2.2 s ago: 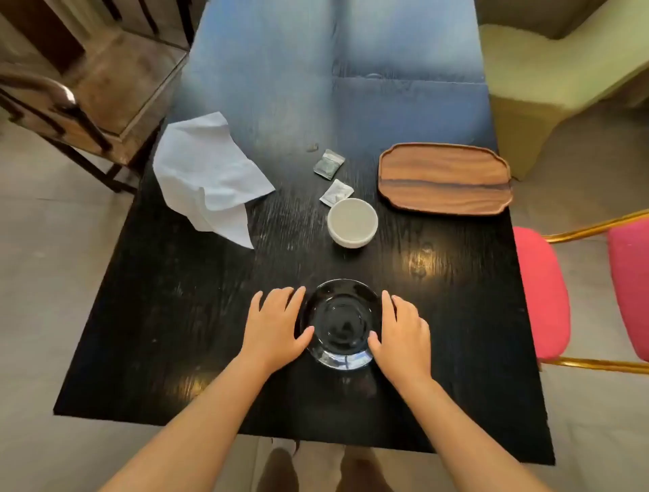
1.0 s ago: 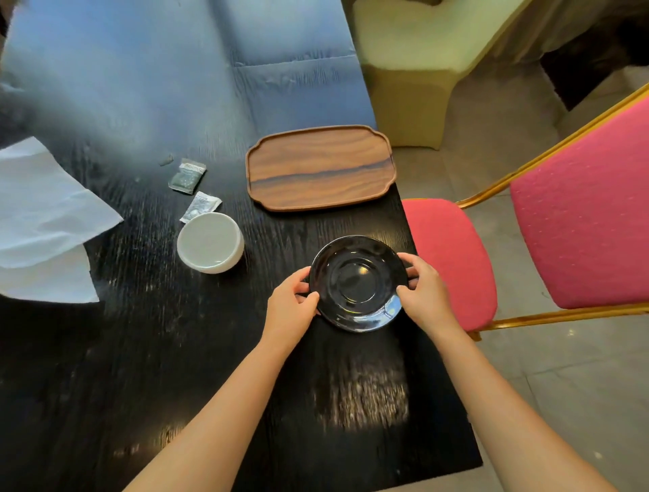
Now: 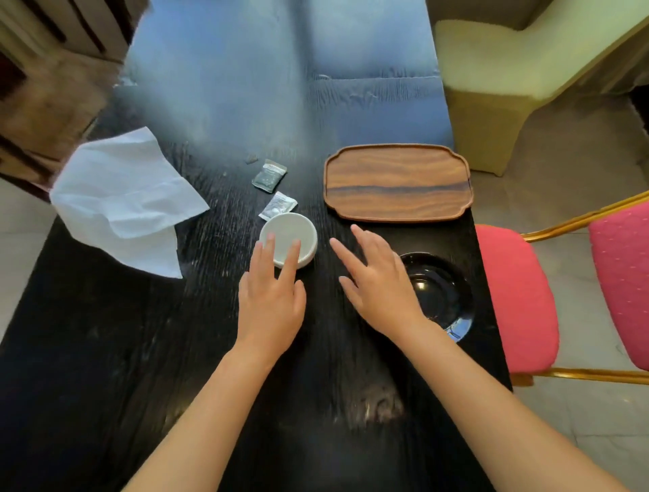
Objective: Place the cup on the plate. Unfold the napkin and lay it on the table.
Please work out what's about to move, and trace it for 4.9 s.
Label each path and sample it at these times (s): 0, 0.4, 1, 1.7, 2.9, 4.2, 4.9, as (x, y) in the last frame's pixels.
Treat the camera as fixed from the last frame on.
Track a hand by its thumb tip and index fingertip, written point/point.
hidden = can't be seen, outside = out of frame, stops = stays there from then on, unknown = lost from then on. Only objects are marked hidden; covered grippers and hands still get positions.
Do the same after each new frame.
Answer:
white cup: (288, 239) (289, 241) (300, 310) (431, 289) (431, 294) (423, 293) (423, 293)
white cloth napkin: (127, 200) (127, 200) (127, 200) (127, 200) (127, 200) (144, 195) (92, 210)
left hand: (297, 285)/(292, 241) (281, 279)/(278, 249) (282, 332)/(287, 320) (412, 309)/(415, 279) (415, 305)/(405, 273) (96, 220)/(56, 207) outside
right hand: (345, 281)/(341, 242) (320, 271)/(311, 245) (316, 335)/(312, 330) (450, 318)/(447, 306) (454, 310)/(461, 278) (92, 246)/(109, 239) (37, 220)/(44, 228)

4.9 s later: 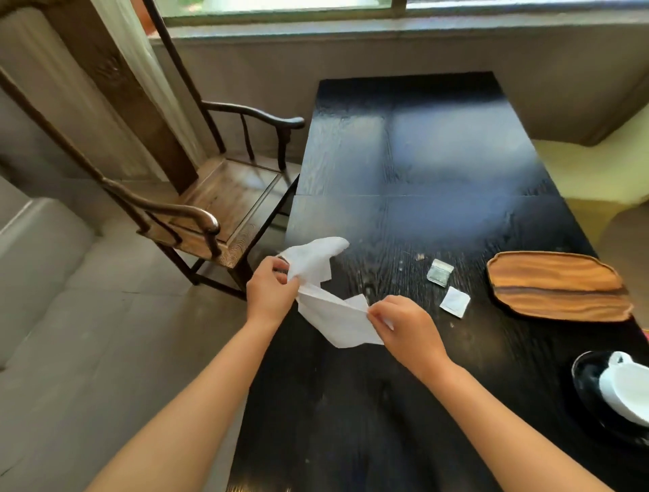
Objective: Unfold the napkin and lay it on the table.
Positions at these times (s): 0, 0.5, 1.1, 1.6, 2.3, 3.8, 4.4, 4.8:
white cloth napkin: (327, 297) (354, 327) (351, 303) (374, 202) (384, 402) (384, 426) (385, 425) (385, 420)
left hand: (298, 276)/(287, 261) (301, 279)/(301, 277) (263, 228)/(268, 230) (231, 140)/(252, 125) outside outside (328, 490)/(312, 443) (412, 472)/(408, 423)
right hand: (370, 316)/(373, 322) (426, 299)/(420, 303) (473, 210)/(471, 214) (612, 93)/(589, 98) outside outside outside/(486, 466) outside/(484, 467)

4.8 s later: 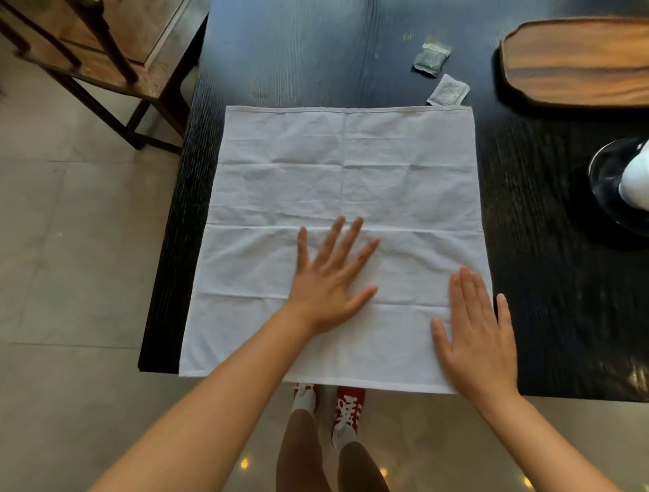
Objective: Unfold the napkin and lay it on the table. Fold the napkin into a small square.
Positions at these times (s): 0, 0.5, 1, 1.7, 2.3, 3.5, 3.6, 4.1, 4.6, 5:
white cloth napkin: (341, 231) (341, 227) (341, 232) (341, 233) (340, 228) (337, 268) (337, 294) (345, 241) (342, 230) (342, 222)
left hand: (371, 284)/(370, 236) (298, 210)/(290, 166) (298, 208)/(289, 165) (264, 154)/(256, 117) (307, 335)/(300, 285) (248, 376)/(247, 383) (241, 382)/(241, 388) (244, 189)/(247, 185) (259, 170)/(259, 175) (256, 145)/(261, 145)
right hand: (435, 314)/(457, 275) (438, 309)/(460, 275) (332, 165)/(334, 130) (406, 149)/(417, 113) (398, 328)/(400, 278) (434, 397)/(442, 412) (440, 418)/(447, 429) (446, 206)/(444, 207) (422, 173)/(424, 177) (428, 150)/(420, 156)

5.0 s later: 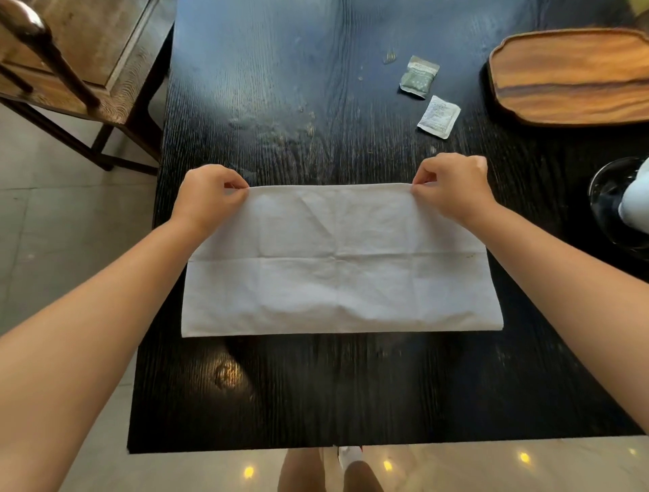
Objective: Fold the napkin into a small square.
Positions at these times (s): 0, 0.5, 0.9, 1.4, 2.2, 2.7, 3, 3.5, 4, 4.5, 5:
white cloth napkin: (338, 259) (345, 318) (346, 318) (346, 317) (348, 317) (348, 319) (346, 319) (348, 328) (349, 329) (355, 334) (334, 348)
left hand: (238, 186)/(244, 184) (242, 245)/(244, 248) (340, 282)/(333, 244) (306, 281)/(289, 235) (303, 367)/(276, 311) (284, 368)/(252, 311) (282, 367)/(253, 312) (289, 380)/(256, 324) (411, 393)/(398, 340) (411, 394)/(401, 340) (438, 281)/(429, 273)
right hand: (424, 181)/(416, 186) (426, 236)/(425, 243) (359, 282)/(363, 245) (438, 276)/(457, 235) (437, 277)/(456, 235) (293, 372)/(301, 320) (382, 369)/(391, 319) (464, 387)/(482, 337) (509, 387)/(516, 372) (526, 385)/(527, 373) (412, 368)/(415, 364)

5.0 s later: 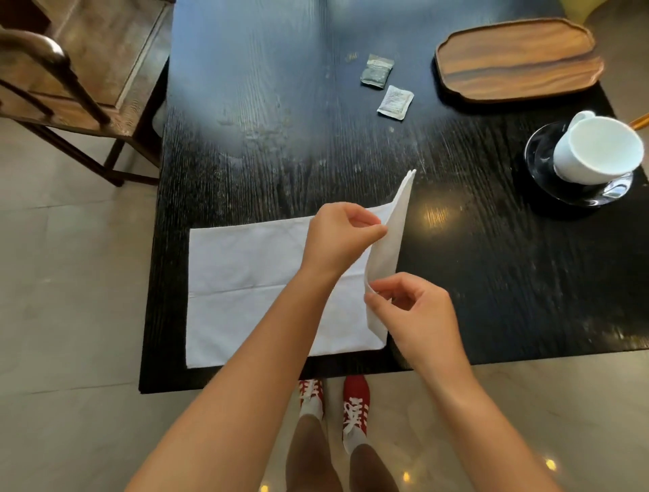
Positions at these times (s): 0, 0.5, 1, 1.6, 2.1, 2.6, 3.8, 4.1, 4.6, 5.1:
white cloth napkin: (304, 284) (261, 282) (251, 289) (267, 288) (368, 299) (365, 299) (366, 296) (367, 298) (365, 309) (362, 282)
left hand: (386, 223)/(380, 219) (233, 244)/(238, 236) (188, 264)/(193, 263) (198, 273)/(199, 271) (305, 282)/(310, 244) (307, 278)/(308, 243) (349, 364)/(341, 309) (335, 382)/(326, 311) (305, 374)/(315, 331) (297, 317)/(298, 311)
right hand: (363, 288)/(365, 284) (221, 319)/(219, 315) (181, 337)/(181, 329) (242, 337)/(240, 294) (339, 348)/(337, 299) (349, 265)/(356, 231) (408, 341)/(417, 292) (404, 362)/(405, 305) (423, 368)/(409, 324) (441, 310)/(431, 308)

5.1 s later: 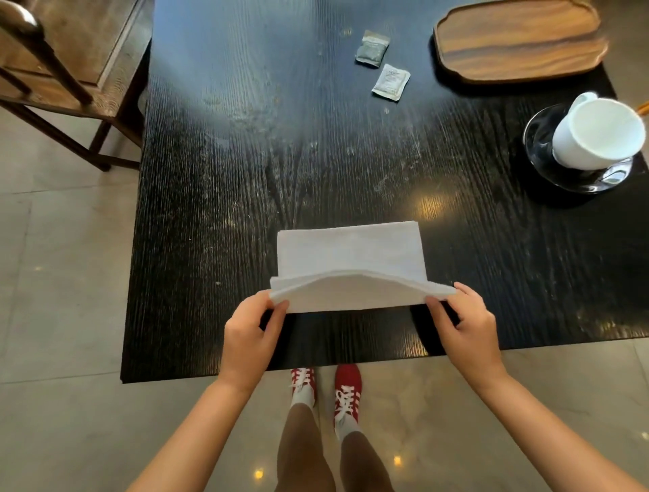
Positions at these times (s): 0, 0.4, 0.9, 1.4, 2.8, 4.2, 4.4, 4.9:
white cloth napkin: (352, 269) (351, 262) (352, 260) (352, 260) (333, 290) (349, 282) (348, 284) (345, 247)
left hand: (284, 304)/(285, 298) (283, 273)/(287, 277) (287, 260)/(278, 268) (326, 266)/(310, 229) (364, 261)/(352, 213) (323, 306)/(325, 289) (322, 302)/(322, 287) (315, 260)/(311, 252)
right hand: (432, 297)/(422, 295) (420, 262)/(419, 272) (425, 258)/(425, 272) (420, 257)/(429, 250) (358, 386)/(365, 344) (372, 338)/(377, 294) (376, 313)/(376, 287) (377, 257)/(383, 267)

